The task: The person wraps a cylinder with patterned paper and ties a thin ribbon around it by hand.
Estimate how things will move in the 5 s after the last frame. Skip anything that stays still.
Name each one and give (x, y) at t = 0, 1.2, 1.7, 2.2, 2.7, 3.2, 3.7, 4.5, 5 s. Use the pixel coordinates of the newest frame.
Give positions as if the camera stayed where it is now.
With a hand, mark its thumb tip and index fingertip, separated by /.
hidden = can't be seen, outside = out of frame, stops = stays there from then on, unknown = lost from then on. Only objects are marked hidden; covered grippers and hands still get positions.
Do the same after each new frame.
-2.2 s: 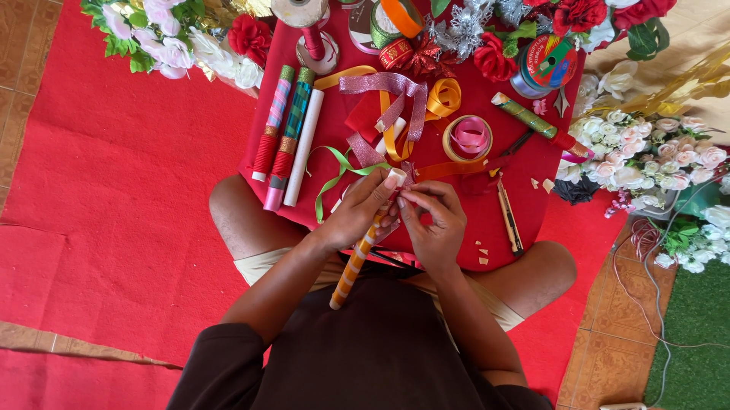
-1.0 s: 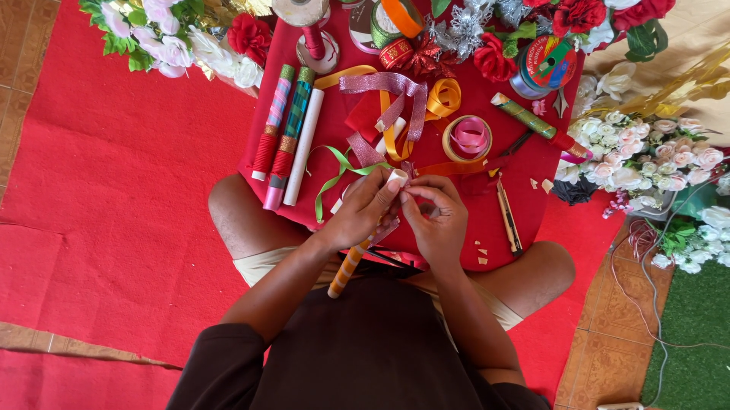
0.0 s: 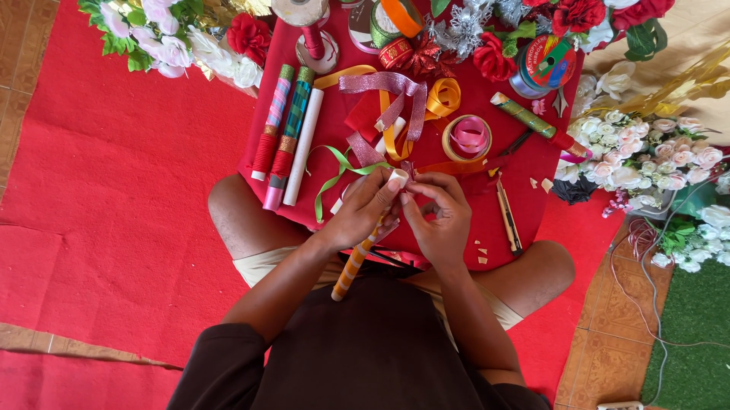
right hand: (404, 193)/(411, 185) (406, 191)/(411, 188) (405, 196)/(408, 194) (409, 192)/(411, 187) (407, 193)/(411, 190) (408, 195)/(411, 195) (411, 196)/(414, 195) (413, 197)/(416, 196) (433, 199)/(432, 175)

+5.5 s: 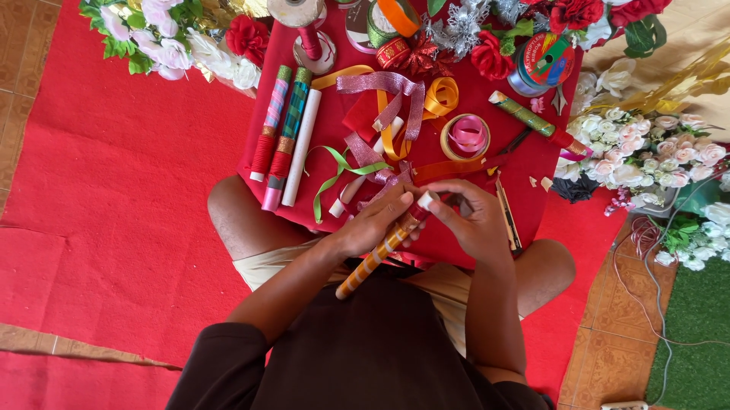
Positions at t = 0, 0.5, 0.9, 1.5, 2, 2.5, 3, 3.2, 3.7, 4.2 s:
orange striped wrapped tube: (386, 245) (439, 239) (412, 192) (361, 178) (327, 147) (370, 163) (392, 198) (402, 214) (453, 220) (435, 228)
left hand: (404, 195)/(422, 202) (354, 192)/(374, 189) (368, 198)/(387, 197) (360, 187)/(356, 176) (327, 161)/(322, 149) (368, 177)/(368, 164) (388, 215)/(391, 197) (400, 240)/(398, 214) (433, 260)/(430, 234) (370, 221)/(372, 207)
right hand: (429, 208)/(430, 189) (523, 247)/(541, 237) (412, 287)/(416, 282) (362, 291)/(382, 288) (433, 220)/(449, 204) (437, 216)/(448, 203) (439, 215)/(448, 204) (451, 214)/(447, 207) (444, 230)/(456, 216) (448, 205)/(450, 201)

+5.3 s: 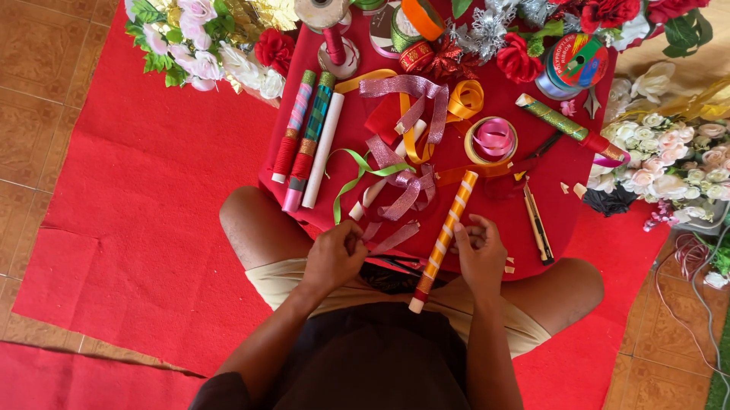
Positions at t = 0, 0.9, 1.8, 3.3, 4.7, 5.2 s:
pink glitter ribbon: (406, 195) (392, 176) (394, 170) (420, 175) hidden (421, 109)
thin green ribbon: (363, 173) (350, 163) (369, 163) (391, 149) (391, 169) (391, 169)
left hand: (361, 246)/(361, 239) (332, 186)/(343, 165) (343, 165)/(344, 162) (396, 170)/(401, 161) outside (390, 76)/(409, 45)
right hand: (457, 224)/(470, 217) (463, 229)/(469, 222) (468, 228)/(469, 223) (469, 232)/(470, 226) stops

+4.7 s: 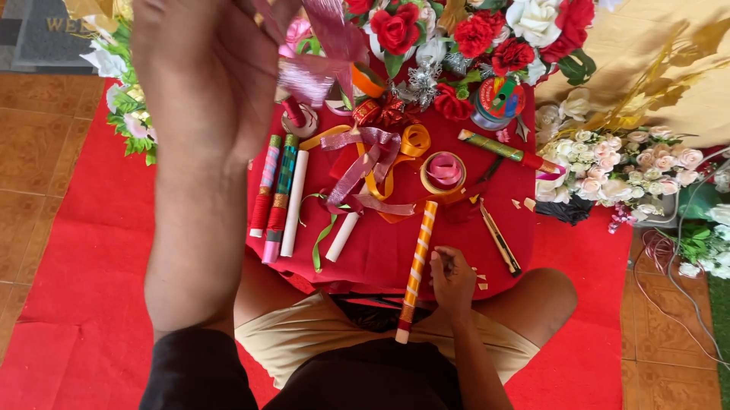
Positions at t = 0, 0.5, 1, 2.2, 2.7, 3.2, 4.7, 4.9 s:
pink glitter ribbon: (317, 66) (326, 152) (302, 187) stops
dark red ribbon strip: (459, 213) (459, 213) (459, 213) (459, 213) (461, 211) (440, 234) (378, 260) (378, 260)
left hand: outside (331, 129)/(342, 104) (373, 213)/(376, 201) (325, 224)/(319, 214) (363, 262)/(368, 260) (387, 277)/(393, 274) (330, 241)/(336, 240) (328, 240)/(337, 235)
right hand: (435, 254)/(436, 250) (437, 255)/(438, 251) (436, 253)/(437, 249) (435, 253)/(437, 248) (451, 229)/(452, 210) (442, 241)/(445, 236) (434, 281)/(437, 292) (432, 285)/(441, 296)

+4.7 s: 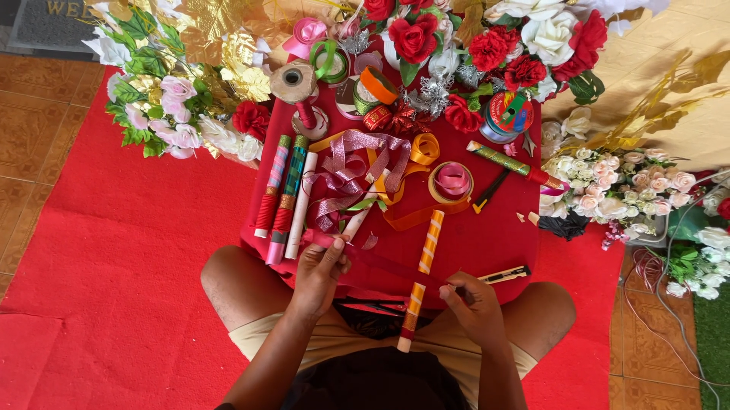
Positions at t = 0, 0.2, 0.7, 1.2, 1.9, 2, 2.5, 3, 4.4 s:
orange striped wrapped tube: (421, 280) (421, 280) (421, 280) (421, 280) (421, 280) (421, 280) (418, 285) (424, 282) (442, 297)
pink glitter ribbon: (335, 194) (335, 194) (335, 194) (335, 194) (335, 194) (335, 194) (335, 194) (335, 194) (345, 216)
dark red ribbon strip: (386, 264) (386, 264) (400, 260) (425, 266) (448, 239) (450, 233) (459, 228) stops
left hand: (339, 243)/(344, 242) (337, 242)/(346, 237) (341, 242)/(347, 232) (399, 289)/(405, 271) (402, 294)/(407, 279) (405, 294)/(410, 278) (415, 288)/(418, 263) (396, 286)/(413, 263) (356, 238)/(340, 211)
right hand: (442, 287)/(444, 298) (439, 291)/(447, 303) (475, 263)/(473, 275) (441, 279)/(445, 255) (487, 248)/(493, 238) (492, 248)/(503, 240) (419, 274)/(434, 255) (419, 272)/(438, 251) (442, 284)/(445, 260)

